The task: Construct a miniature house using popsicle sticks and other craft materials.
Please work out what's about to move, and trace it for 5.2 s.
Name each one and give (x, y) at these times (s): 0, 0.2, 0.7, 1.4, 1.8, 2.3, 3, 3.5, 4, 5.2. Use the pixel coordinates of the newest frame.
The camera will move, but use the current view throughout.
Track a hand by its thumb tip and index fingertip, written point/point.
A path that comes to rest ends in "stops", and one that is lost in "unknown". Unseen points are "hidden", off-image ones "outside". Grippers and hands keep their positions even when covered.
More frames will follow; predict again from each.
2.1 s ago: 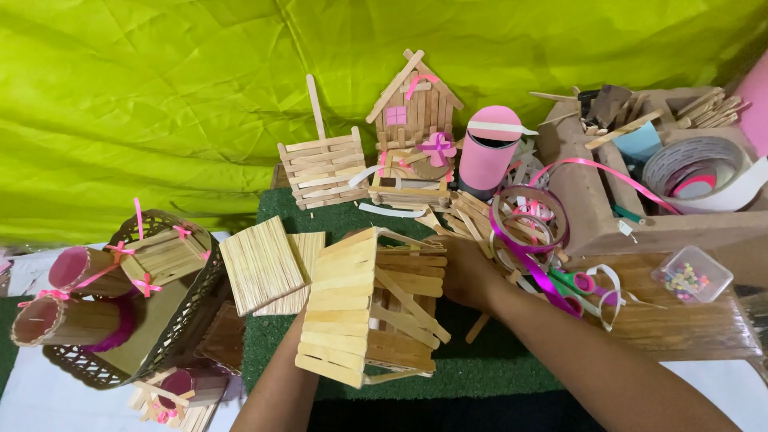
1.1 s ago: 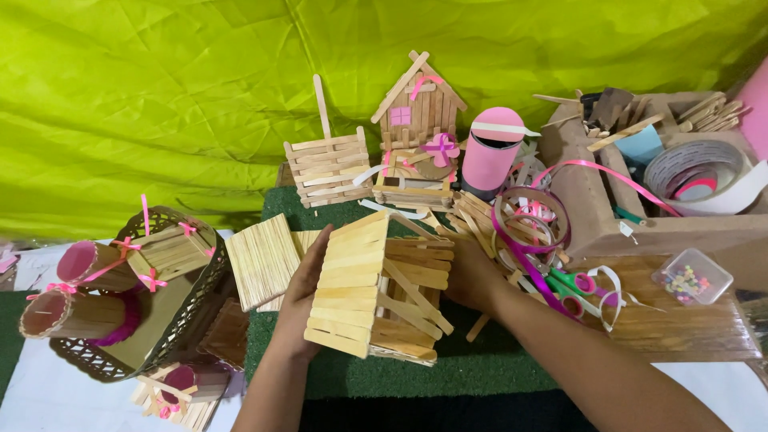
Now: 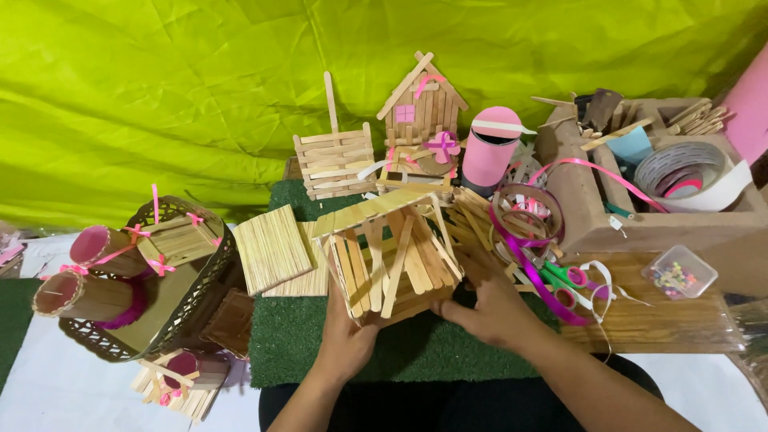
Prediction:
popsicle stick house with half-finished roof: (389, 257) (395, 254) (402, 249) (396, 252) (406, 249) (400, 254) (400, 252) (405, 244) (414, 236) (412, 238)
left hand: (385, 306)/(334, 246) (381, 295)/(332, 240) (388, 293)/(334, 236) (318, 302)/(332, 242) (321, 252)/(332, 222) (318, 269)/(338, 253) (323, 258)/(341, 244) (317, 238)/(336, 217) (337, 227)/(358, 210) (333, 221)/(356, 201)
right hand: (432, 303)/(443, 250) (479, 292)/(466, 248) (473, 239)/(428, 233) (491, 222)/(467, 219) (487, 220)/(445, 209) (460, 225)/(420, 218) (459, 225)/(420, 223) (463, 218)/(422, 219) (473, 211)/(435, 215) (472, 220)/(432, 216)

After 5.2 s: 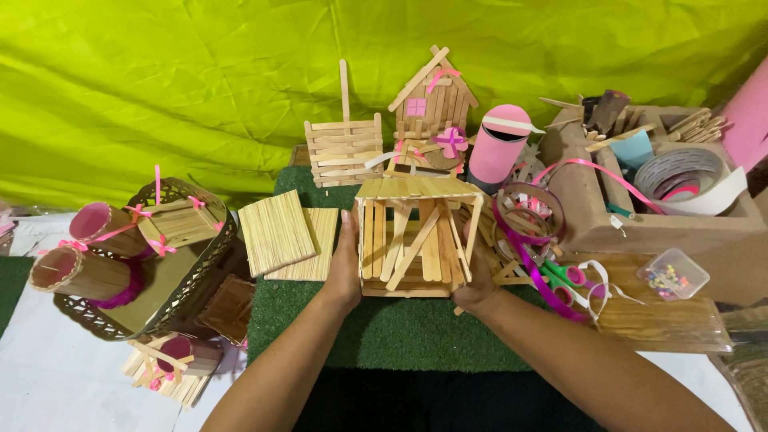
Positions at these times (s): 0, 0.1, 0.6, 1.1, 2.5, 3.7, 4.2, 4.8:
popsicle stick house with half-finished roof: (416, 236) (415, 235) (414, 233) (404, 229) (416, 222) stops
left hand: (343, 215)/(364, 197) (342, 213)/(364, 196) (342, 214)/(364, 202) (345, 205)/(374, 199) (345, 192)/(364, 202) stops
right hand: (475, 222)/(435, 217) (471, 218)/(431, 217) (472, 213)/(431, 213) (463, 201)/(423, 196) (370, 300)/(409, 303) (368, 292)/(409, 307) (359, 306)/(405, 311) (349, 294)/(395, 294)

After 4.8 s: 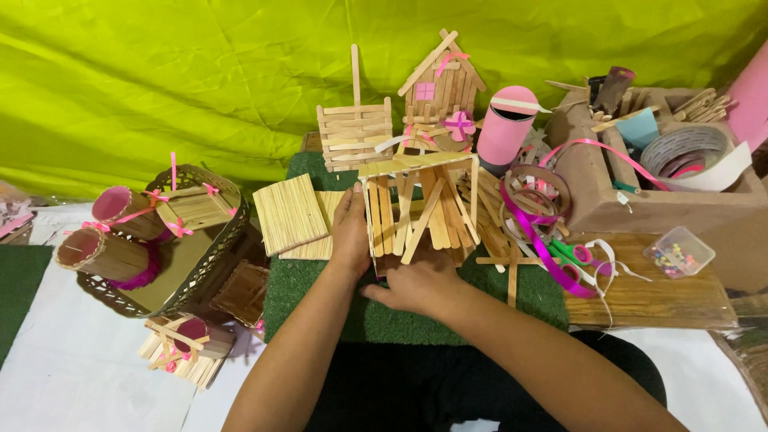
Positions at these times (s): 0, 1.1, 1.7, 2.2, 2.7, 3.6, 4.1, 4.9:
popsicle stick house with half-finished roof: (419, 214) (413, 202) (404, 215) (406, 217) (404, 217) (402, 217) (402, 216) (396, 221)
left hand: (350, 188)/(368, 194) (347, 194)/(359, 200) (348, 254)/(359, 260) (370, 255)/(365, 252) (368, 259)/(365, 258) (362, 257)/(360, 250) stops
right hand: (354, 282)/(399, 284) (415, 262)/(419, 260) (454, 253)/(464, 250) (450, 275)/(444, 282) (438, 280)/(441, 279) (433, 286)/(437, 280) stops

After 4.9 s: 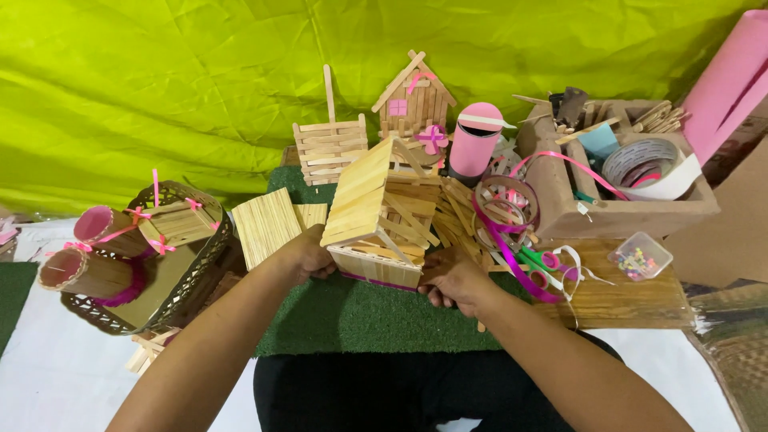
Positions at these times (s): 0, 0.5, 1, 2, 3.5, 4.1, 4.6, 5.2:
popsicle stick house with half-finished roof: (380, 216) (380, 205) (380, 224) (367, 260) (376, 253) (379, 245) (378, 250) (380, 244)
left hand: (346, 252)/(345, 248) (345, 240)/(345, 240) (350, 260)/(341, 247) (343, 255)/(342, 254) (350, 258)/(353, 254) (361, 258)/(366, 254) (354, 277)/(358, 246) (361, 257)/(365, 256)
right hand: (412, 276)/(417, 271) (415, 269)/(416, 265) (414, 280)/(418, 281) (415, 267)/(406, 278) (419, 256)/(423, 277) stops

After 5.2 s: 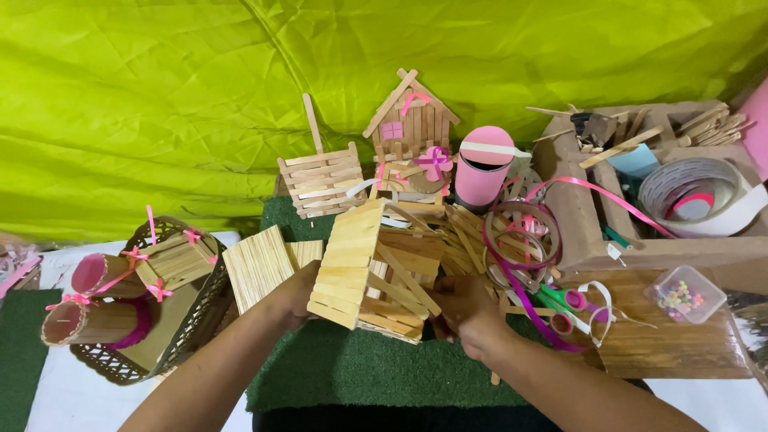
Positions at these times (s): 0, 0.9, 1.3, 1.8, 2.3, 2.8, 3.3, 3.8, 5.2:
popsicle stick house with half-finished roof: (376, 274) (377, 266) (376, 261) (378, 252) (370, 265) (370, 257) (390, 249) (380, 247) (358, 244)
single popsicle stick: (496, 378) (496, 378) (496, 378) (496, 378) (496, 378) (496, 378) (496, 378) (496, 378) (457, 332)
left hand: (355, 288)/(361, 285) (337, 270)/(341, 269) (344, 275)/(347, 276) (347, 280)/(351, 281) (349, 275)/(353, 277) (356, 271)/(360, 274) (356, 213)/(361, 218) (358, 204)/(363, 196) (347, 311)/(304, 279)
right hand: (420, 288)/(421, 309) (420, 283)/(425, 302) (427, 277)/(423, 284) (434, 275)/(429, 279) (425, 278)/(421, 285) (422, 280)/(416, 298) (404, 301)/(402, 310) (394, 303)/(391, 305) (473, 315)/(469, 307)

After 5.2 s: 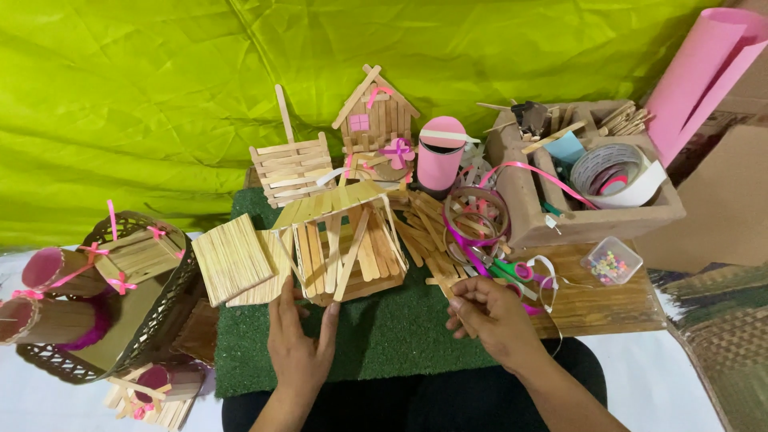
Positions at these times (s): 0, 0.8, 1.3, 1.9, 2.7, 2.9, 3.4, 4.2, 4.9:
popsicle stick house with half-finished roof: (342, 244) (332, 257) stops
single popsicle stick: (451, 295) (440, 337) (461, 315) (460, 307) (440, 284) (439, 283) (450, 323) (436, 346) (439, 350)
thin white tape roll: (473, 238) (473, 238) (473, 238) (477, 251) (475, 213) (489, 242) (464, 283) (478, 293) (496, 304)
left hand: (333, 307)/(290, 277) (429, 328)/(449, 330) (457, 321)/(459, 325) (450, 326)/(452, 334) (457, 311)/(472, 298) (455, 309)/(469, 295) (465, 320)/(463, 308) (475, 326)/(468, 315) (478, 322)/(474, 290)
right hand: (453, 305)/(450, 299) (465, 329)/(462, 330) (520, 292)/(519, 282) (469, 283)/(477, 282) (516, 214)/(502, 217) (526, 257)/(511, 256) (467, 320)/(460, 310) (469, 323)/(479, 330) (489, 327)/(487, 319)

